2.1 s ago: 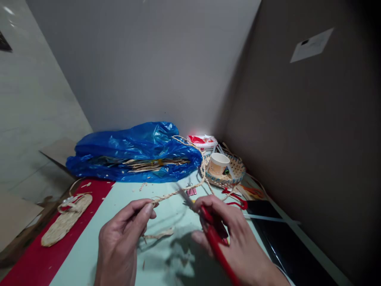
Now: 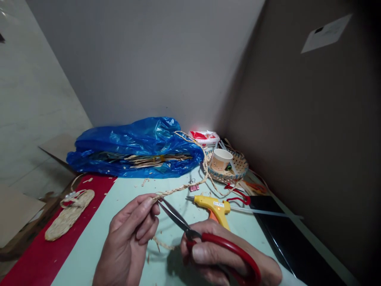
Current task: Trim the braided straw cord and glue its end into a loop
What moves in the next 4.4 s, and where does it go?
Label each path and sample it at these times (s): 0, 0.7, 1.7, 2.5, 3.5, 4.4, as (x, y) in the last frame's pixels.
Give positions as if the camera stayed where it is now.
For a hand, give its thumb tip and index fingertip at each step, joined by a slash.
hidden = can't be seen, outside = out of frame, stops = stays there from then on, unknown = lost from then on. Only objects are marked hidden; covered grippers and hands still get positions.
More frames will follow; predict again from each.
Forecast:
red-handled scissors: (199, 236) (200, 234) (193, 244) (212, 205) (239, 187) (232, 207)
braided straw cord: (171, 191) (176, 195) (176, 193) (191, 205) (205, 204) (201, 209)
left hand: (157, 199)/(155, 199) (160, 199)/(158, 200) (160, 199)/(157, 201) (180, 212)/(176, 216) (185, 214)/(182, 215) (189, 236)/(189, 237)
right hand: (190, 249)/(186, 262) (196, 249)/(187, 266) (182, 260)/(181, 274) (193, 203)/(195, 199) (222, 186)/(225, 178) (213, 206)/(217, 200)

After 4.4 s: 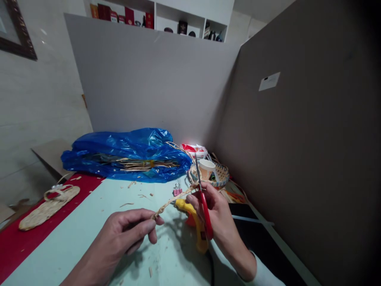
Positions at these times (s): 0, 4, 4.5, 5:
red-handled scissors: (202, 199) (186, 223) (180, 228) (182, 236)
braided straw cord: (176, 199) (169, 223) (159, 222) (170, 219)
right hand: (187, 196)/(192, 194) (178, 227)/(182, 232) (185, 238)/(177, 232) (199, 246)/(193, 247)

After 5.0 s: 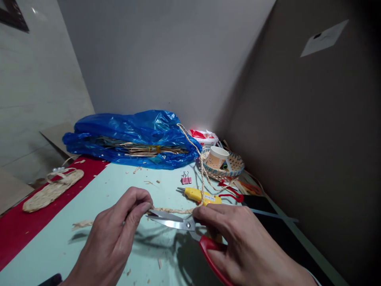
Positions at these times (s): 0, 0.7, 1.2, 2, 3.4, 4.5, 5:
red-handled scissors: (195, 230) (199, 232) (198, 234) (201, 210) (215, 203) (218, 201) (218, 201)
braided straw cord: (182, 211) (189, 216) (188, 218) (182, 214) (189, 217) stops
left hand: (149, 200)/(147, 210) (156, 204)/(154, 215) (155, 202)/(149, 220) (160, 210)/(162, 209) (169, 214)/(163, 239) (165, 217)/(167, 214) (166, 221)/(166, 223)
right hand: (214, 242)/(208, 244) (216, 245)/(212, 247) (211, 244)/(212, 248) (198, 219)/(195, 212) (197, 215)/(206, 201) (202, 208)/(209, 198) (206, 209)/(208, 196)

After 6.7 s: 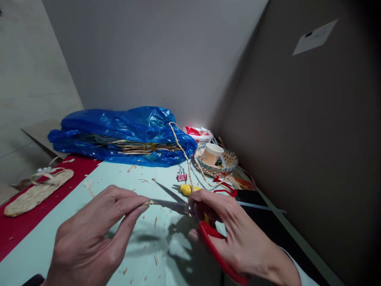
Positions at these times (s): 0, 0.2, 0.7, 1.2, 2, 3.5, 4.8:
red-handled scissors: (196, 216) (195, 223) (196, 228) (194, 235) (196, 229) (184, 217) (194, 212)
braided straw cord: (190, 187) (190, 190) (192, 193) (192, 197) (190, 198) (169, 221) (171, 237)
left hand: (140, 210)/(151, 206) (143, 208)/(151, 210) (146, 210)/(149, 215) (152, 218)/(156, 226) (155, 215)/(156, 225) (164, 208)/(164, 211) (162, 212)/(160, 222)
right hand: (194, 228)/(194, 219) (202, 232)/(196, 230) (208, 240)/(198, 236) (207, 245)/(197, 243) (195, 235)/(194, 237) (161, 248)/(176, 214) (201, 211)/(190, 208)

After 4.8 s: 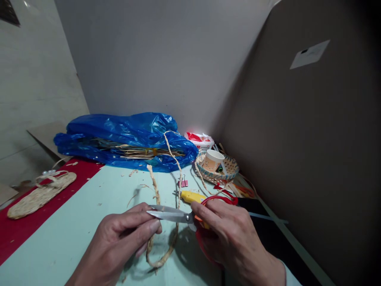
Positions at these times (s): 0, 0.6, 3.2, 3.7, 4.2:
red-handled scissors: (195, 219) (201, 209) (195, 217) (196, 219) (202, 208)
braided straw cord: (173, 245) (166, 239) hidden hidden (157, 197)
left hand: (164, 219)/(162, 229) (156, 211)/(157, 203) unknown
right hand: (202, 219)/(191, 215) (202, 215)/(197, 208) (203, 221)/(193, 209) (202, 214)/(193, 209) (210, 212)/(201, 204)

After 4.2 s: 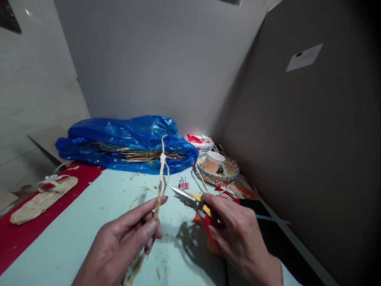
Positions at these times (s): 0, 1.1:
red-handled scissors: (204, 211) (196, 225)
right hand: (211, 214)/(202, 207) (203, 224)/(195, 220)

